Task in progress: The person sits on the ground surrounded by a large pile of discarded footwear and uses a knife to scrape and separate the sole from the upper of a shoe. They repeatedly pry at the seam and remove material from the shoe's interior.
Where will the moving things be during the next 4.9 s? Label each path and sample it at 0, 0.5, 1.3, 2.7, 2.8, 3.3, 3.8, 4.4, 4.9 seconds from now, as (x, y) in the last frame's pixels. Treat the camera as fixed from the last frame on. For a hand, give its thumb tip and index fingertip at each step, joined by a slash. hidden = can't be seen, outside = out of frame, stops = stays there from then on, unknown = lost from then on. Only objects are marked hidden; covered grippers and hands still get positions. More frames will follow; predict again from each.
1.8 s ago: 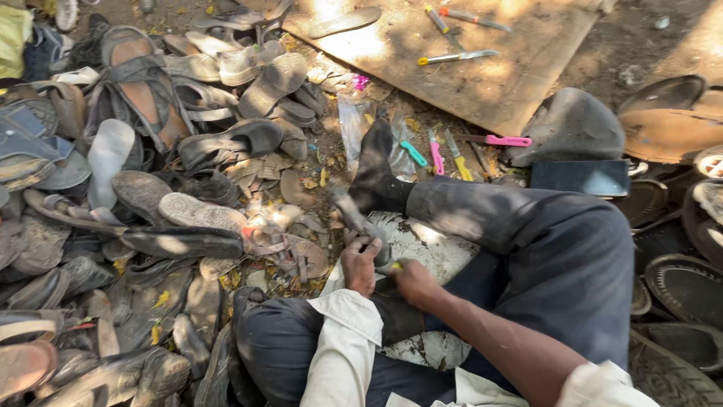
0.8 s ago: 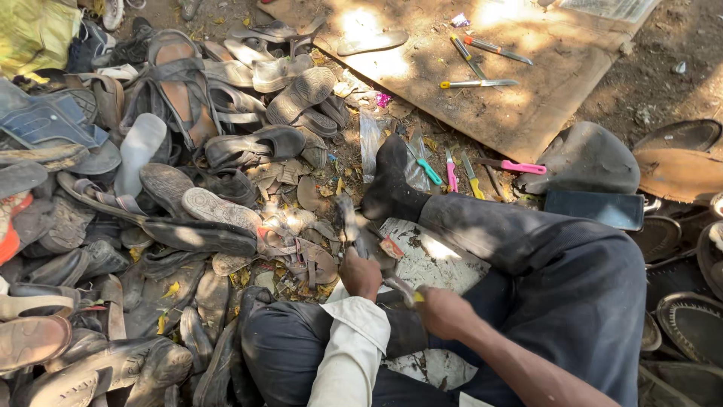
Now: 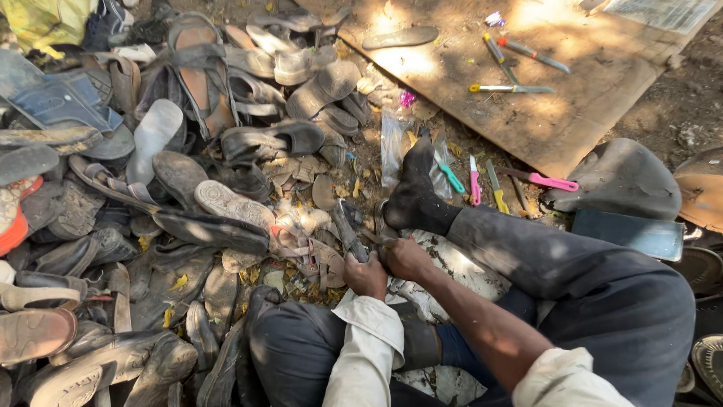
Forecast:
yellow-handled knife: (382, 252) (394, 268) (404, 277) (439, 252) (483, 240) (503, 256) (464, 245) (473, 262) (434, 278)
worn grey shoe sole: (352, 235) (385, 244) (374, 246) (407, 276) (439, 251) hidden hidden hidden hidden
black shoe with dark sole: (212, 231) (212, 231) (212, 231) (212, 231) (212, 231) (202, 241) (325, 222) (366, 247) (374, 249)
left hand: (373, 251)/(361, 253) (361, 259)/(349, 261) (356, 269)/(344, 265) (370, 275)/(376, 280) (340, 269)/(339, 268) (260, 233)/(210, 246) (323, 255)/(309, 243) (371, 270)/(365, 265) (377, 266)/(374, 266)
right hand: (387, 248)/(383, 241) (409, 286)/(400, 281) (417, 283)/(409, 274) (430, 281)/(428, 285) (452, 273)/(450, 278) (483, 253)/(474, 264) (454, 260)/(456, 273) (465, 278)/(464, 290) (446, 288)/(450, 296)

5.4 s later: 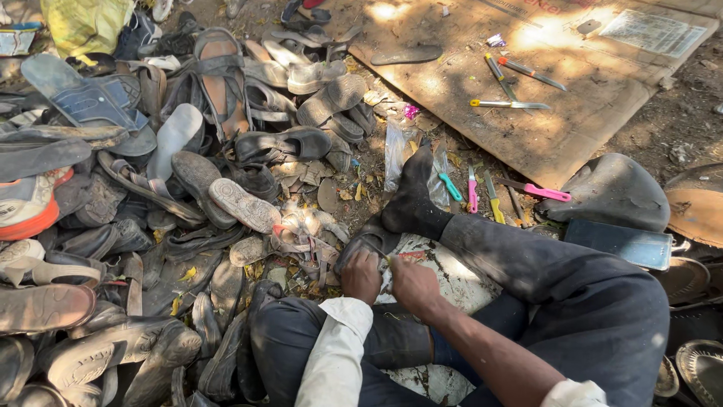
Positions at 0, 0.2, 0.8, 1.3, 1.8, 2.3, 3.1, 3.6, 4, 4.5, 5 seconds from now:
yellow-handled knife: (387, 260) (397, 274) (378, 257) (377, 273) (428, 294) (423, 297) (432, 300) (443, 330) (432, 322) (427, 295) (427, 283)
black shoe with dark sole: (367, 243) (368, 242) (372, 239) (375, 240) (375, 248) (399, 254) (416, 253) (428, 264) (429, 260) (434, 258) (382, 284)
left hand: (374, 262)/(373, 263) (375, 259)/(373, 259) (371, 253)/(368, 253) (371, 253)/(366, 251) (370, 281)/(360, 268) (405, 277)/(399, 277) (423, 269)/(420, 277) (427, 259)/(427, 269) (426, 251)/(425, 261) (431, 271)/(435, 259) (422, 275)/(416, 274)
right hand: (396, 272)/(399, 271) (407, 284)/(410, 295) (384, 265)/(389, 272) (379, 282)/(383, 290) (430, 299)/(424, 304) (428, 302)/(426, 312) (434, 320)/(438, 314) (443, 341)/(449, 337) (429, 326)/(435, 323) (423, 294)/(424, 303) (427, 291)/(428, 284)

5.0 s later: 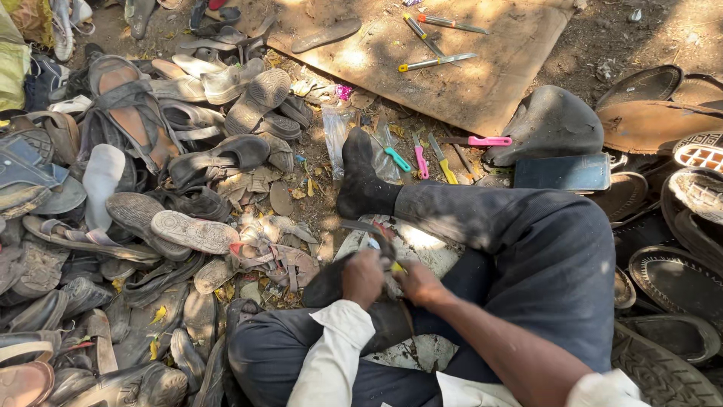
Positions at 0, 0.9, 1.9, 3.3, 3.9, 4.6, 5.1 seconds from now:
yellow-handled knife: (392, 263) (365, 276) (373, 258) (371, 284) (357, 284) (378, 310) (400, 279)
black shoe with dark sole: (342, 277) (317, 265) (341, 241) (337, 240) (338, 245) (336, 269) (362, 255)
left hand: (382, 258)/(377, 258) (326, 238)/(331, 241) (361, 261)/(353, 256) (345, 248)/(342, 250) (335, 247)/(335, 245) (334, 283)/(335, 266) (368, 280)/(368, 280)
right hand: (392, 271)/(394, 264) (369, 283)/(373, 275) (379, 267)/(382, 260) (373, 294)/(376, 293) (362, 298)/(366, 297) (385, 323)/(387, 320) (406, 292)/(404, 291)

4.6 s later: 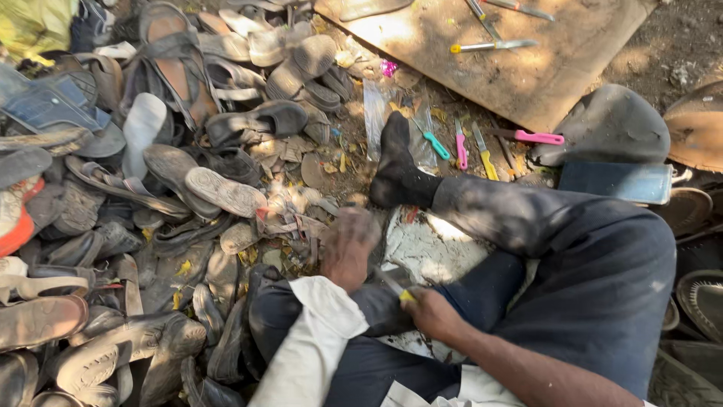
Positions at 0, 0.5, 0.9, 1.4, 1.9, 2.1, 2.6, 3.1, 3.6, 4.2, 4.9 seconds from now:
yellow-handled knife: (399, 289) (424, 263) (422, 266) (410, 275) (413, 275) (423, 242) (385, 212) hidden hidden (374, 244) (395, 237)
black shoe with dark sole: (364, 243) (388, 233) (397, 232) (402, 231) (402, 237) (401, 243) (390, 242) (394, 225) (389, 226) (382, 243) (382, 254)
black shoe upper: hidden hidden hidden hidden hidden hidden hidden (344, 234) (341, 232) (344, 255) (361, 265)
left hand: (359, 257)/(362, 240) (393, 258)/(392, 259) (407, 257)/(403, 261) (416, 246)/(410, 247) (397, 238)/(384, 248) (391, 229)/(373, 219) (378, 221)/(375, 220) (377, 217)/(375, 215) (370, 220)/(365, 222) (345, 239)/(343, 241) (348, 254)/(345, 252)
right hand: (404, 303)/(406, 300) (428, 277)/(426, 275) (427, 272)/(427, 274) (408, 282)/(410, 285) (418, 285)/(413, 289) (428, 256)/(424, 248) (390, 225)/(381, 212) (402, 235)/(392, 220) (394, 249)/(388, 242) (398, 252)/(384, 242) (412, 253)/(383, 242)

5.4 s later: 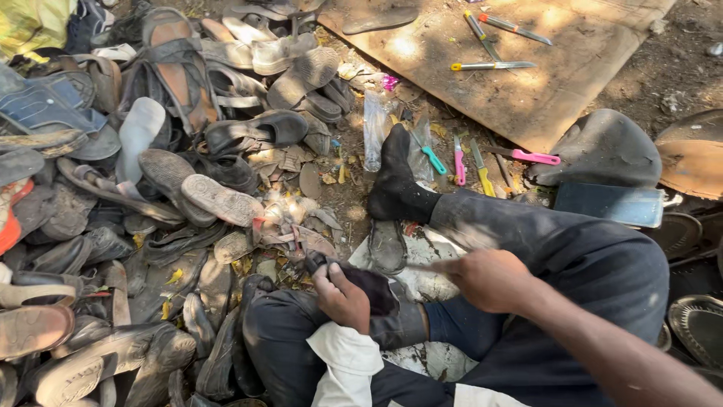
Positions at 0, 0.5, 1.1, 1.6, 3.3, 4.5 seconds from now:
yellow-handled knife: (429, 268) (416, 271) (462, 215) (416, 241) (443, 236) (429, 263)
black shoe upper: (361, 288) (341, 302) (324, 136) outside stops
dusty grey sandal: (181, 245) (181, 245) (181, 245) (181, 245) (168, 248) (359, 229)
left hand: (334, 266)/(331, 265) (317, 281)/(316, 281) (454, 111)/(437, 89) (383, 240)/(363, 237) (161, 266)/(155, 262) (365, 244)/(364, 228)
right hand: (451, 277)/(425, 267) (440, 282)/(420, 270) (472, 232)/(471, 213) (410, 262)/(420, 266) (432, 255)/(440, 257) (441, 278)/(448, 283)

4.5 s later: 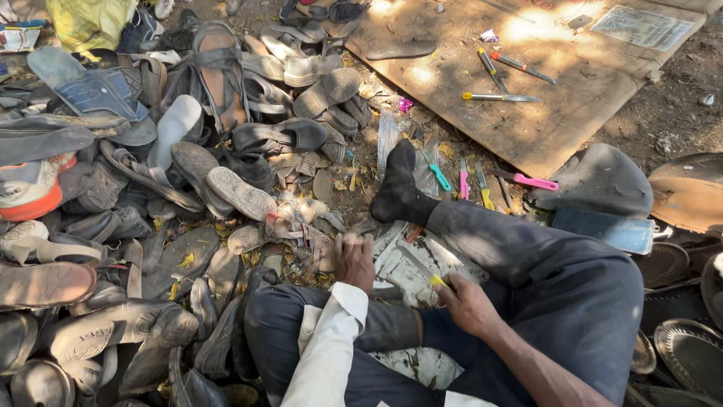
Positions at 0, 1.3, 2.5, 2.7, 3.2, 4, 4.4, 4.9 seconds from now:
yellow-handled knife: (427, 274) (385, 264) (405, 268) (410, 269) (410, 276) (411, 273) (415, 274) (431, 287)
dusty grey sandal: (364, 235) (366, 229) (398, 225) (404, 228) (405, 231) (400, 229) (408, 226) (418, 230)
left hand: (369, 252)/(369, 238) (369, 251)/(363, 251) (405, 247)/(397, 246) (413, 247)/(409, 244) (415, 243)/(413, 242) (407, 227)/(406, 229) (410, 239)/(419, 228) (411, 248)/(409, 252)
right hand: (437, 288)/(444, 295) (396, 275)/(402, 278) (405, 273)/(408, 281) (409, 274)/(410, 286) (412, 283)/(417, 288) (407, 280)/(416, 282) (412, 278)/(416, 280) (432, 298)/(435, 301)

